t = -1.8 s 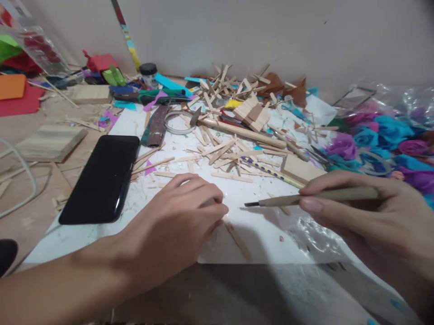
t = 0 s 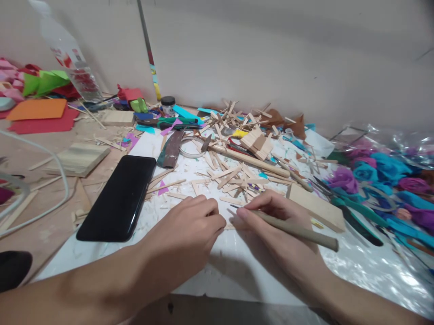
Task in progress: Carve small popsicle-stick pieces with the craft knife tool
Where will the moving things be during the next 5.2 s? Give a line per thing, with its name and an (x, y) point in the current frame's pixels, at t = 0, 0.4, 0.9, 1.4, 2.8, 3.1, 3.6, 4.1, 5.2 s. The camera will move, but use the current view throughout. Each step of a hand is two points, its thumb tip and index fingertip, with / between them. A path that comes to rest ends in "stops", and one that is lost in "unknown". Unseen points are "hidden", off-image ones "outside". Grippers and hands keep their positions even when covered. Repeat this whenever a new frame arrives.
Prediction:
left hand: (219, 224)/(219, 237) (220, 225)/(224, 235) (220, 224)/(223, 235) (221, 227)/(219, 242) (213, 228)/(215, 244) (211, 228)/(218, 241) (207, 238)/(213, 248) stops
right hand: (238, 206)/(251, 215) (240, 207)/(263, 233) (241, 210)/(264, 236) (244, 207)/(264, 234) (246, 209)/(269, 235) (242, 210)/(262, 234) (240, 211)/(263, 238) (242, 209)/(266, 235) (244, 208)/(269, 236)

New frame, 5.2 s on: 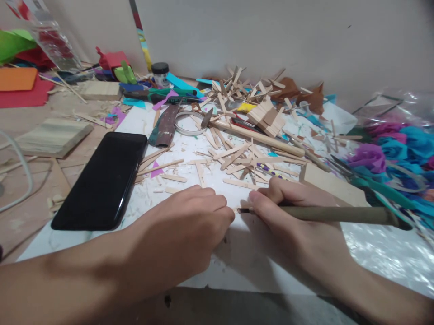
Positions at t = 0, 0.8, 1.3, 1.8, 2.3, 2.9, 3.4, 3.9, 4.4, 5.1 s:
craft knife with olive wooden handle: (315, 214) (319, 215) (314, 207) (309, 202) (308, 204) (318, 221) (315, 214) (313, 210) stops

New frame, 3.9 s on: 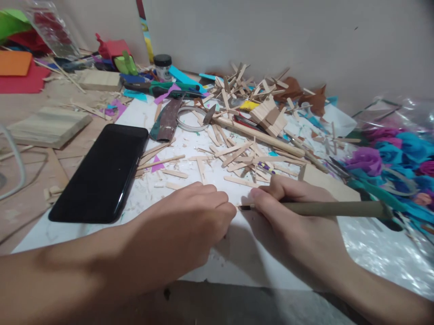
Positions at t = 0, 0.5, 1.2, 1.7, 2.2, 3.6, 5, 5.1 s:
craft knife with olive wooden handle: (313, 209) (315, 205) (314, 208) (312, 206) (312, 203) (314, 213) (306, 189) (300, 192)
left hand: (206, 224)/(220, 233) (206, 228)/(219, 235) (204, 226)/(218, 233) (203, 227)/(215, 234) (203, 228)/(213, 237) (204, 230)/(207, 244) (217, 215)/(222, 229) (218, 218)/(216, 235)
right hand: (250, 191)/(283, 220) (252, 189)/(283, 217) (249, 191)/(282, 219) (251, 190)/(285, 218) (250, 190)/(283, 216) (249, 191)/(278, 222) (257, 180)/(260, 188) (258, 182)/(257, 182)

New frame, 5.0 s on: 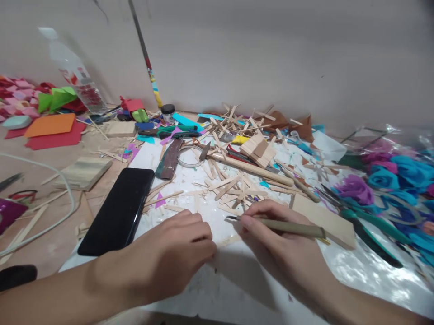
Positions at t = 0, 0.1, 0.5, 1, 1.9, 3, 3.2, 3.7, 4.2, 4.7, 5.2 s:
craft knife with olive wooden handle: (278, 226) (273, 228) (271, 225) (276, 226) (275, 228) (263, 239) (262, 239) (265, 248) (263, 245) (263, 242) (262, 246)
small popsicle-stick piece: (227, 242) (225, 241) (231, 240) (229, 236) (219, 243) (217, 238) stops
left hand: (206, 248)/(211, 262) (207, 251)/(205, 267) (216, 257)/(214, 268) (217, 259)/(223, 253) (223, 272)/(223, 217) (215, 260)/(224, 217) stops
right hand: (238, 216)/(243, 222) (239, 219)/(240, 217) (243, 217)/(239, 211) (247, 219)/(241, 213) (244, 224)/(244, 222) (235, 238)/(234, 239) (236, 237)/(234, 239) (233, 239)/(234, 245) (234, 240)/(231, 245) (236, 233)/(234, 239) (235, 241)/(232, 246)

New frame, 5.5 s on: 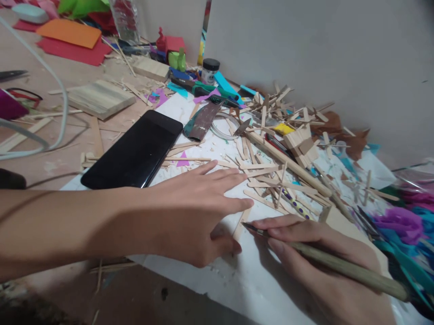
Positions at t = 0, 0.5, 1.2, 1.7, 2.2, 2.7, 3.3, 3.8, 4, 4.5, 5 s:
craft knife with olive wooden handle: (319, 256) (317, 251) (317, 257) (318, 256) (329, 248) (334, 245) (332, 239) (329, 242) (329, 245) (317, 232) (324, 234)
small popsicle-stick piece: (241, 225) (241, 224) (241, 224) (241, 224) (238, 225) (250, 222) (246, 225) stops
left hand: (236, 244)/(251, 204) (236, 246)/(250, 204) (235, 246)/(250, 204) (236, 248)/(251, 204) (227, 238)/(254, 209) (231, 234)/(222, 235) (219, 219)/(220, 233) (216, 219)/(216, 232) (210, 221)/(223, 234) (217, 225)/(222, 236) (214, 225)/(217, 237)
right hand: (266, 234)/(265, 239) (268, 234)/(267, 239) (267, 233)/(268, 241) (270, 236)/(269, 243) (280, 228)/(279, 233) (284, 228)/(284, 220) (286, 221)/(280, 228) (281, 224)/(275, 230) (276, 226)/(272, 230) (274, 222)/(270, 226) (321, 218)/(313, 217)

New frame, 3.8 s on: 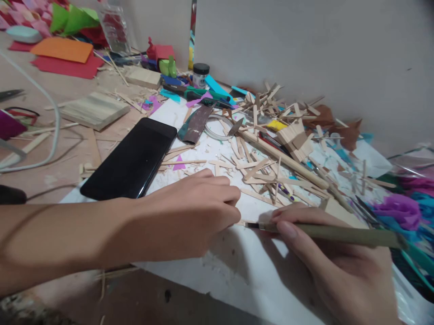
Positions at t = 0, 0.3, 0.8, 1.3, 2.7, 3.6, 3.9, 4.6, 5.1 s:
craft knife with olive wooden handle: (322, 232) (322, 235) (312, 224) (317, 225) (305, 236) (303, 241) (303, 240) (305, 244) (312, 238)
left hand: (214, 218)/(215, 232) (209, 221)/(223, 233) (216, 224)/(221, 235) (213, 225)/(216, 236) (210, 223)/(215, 234) (209, 225)/(217, 235) (209, 223)/(215, 235) (213, 223)/(217, 237) (208, 224)/(216, 236)
right hand: (276, 219)/(271, 225) (272, 221)/(268, 225) (271, 217)/(268, 221) (313, 209)/(307, 210) (310, 234)/(298, 229) (301, 238)/(302, 239) (306, 231)/(301, 236) (307, 239)/(305, 240) (312, 235)/(310, 234)

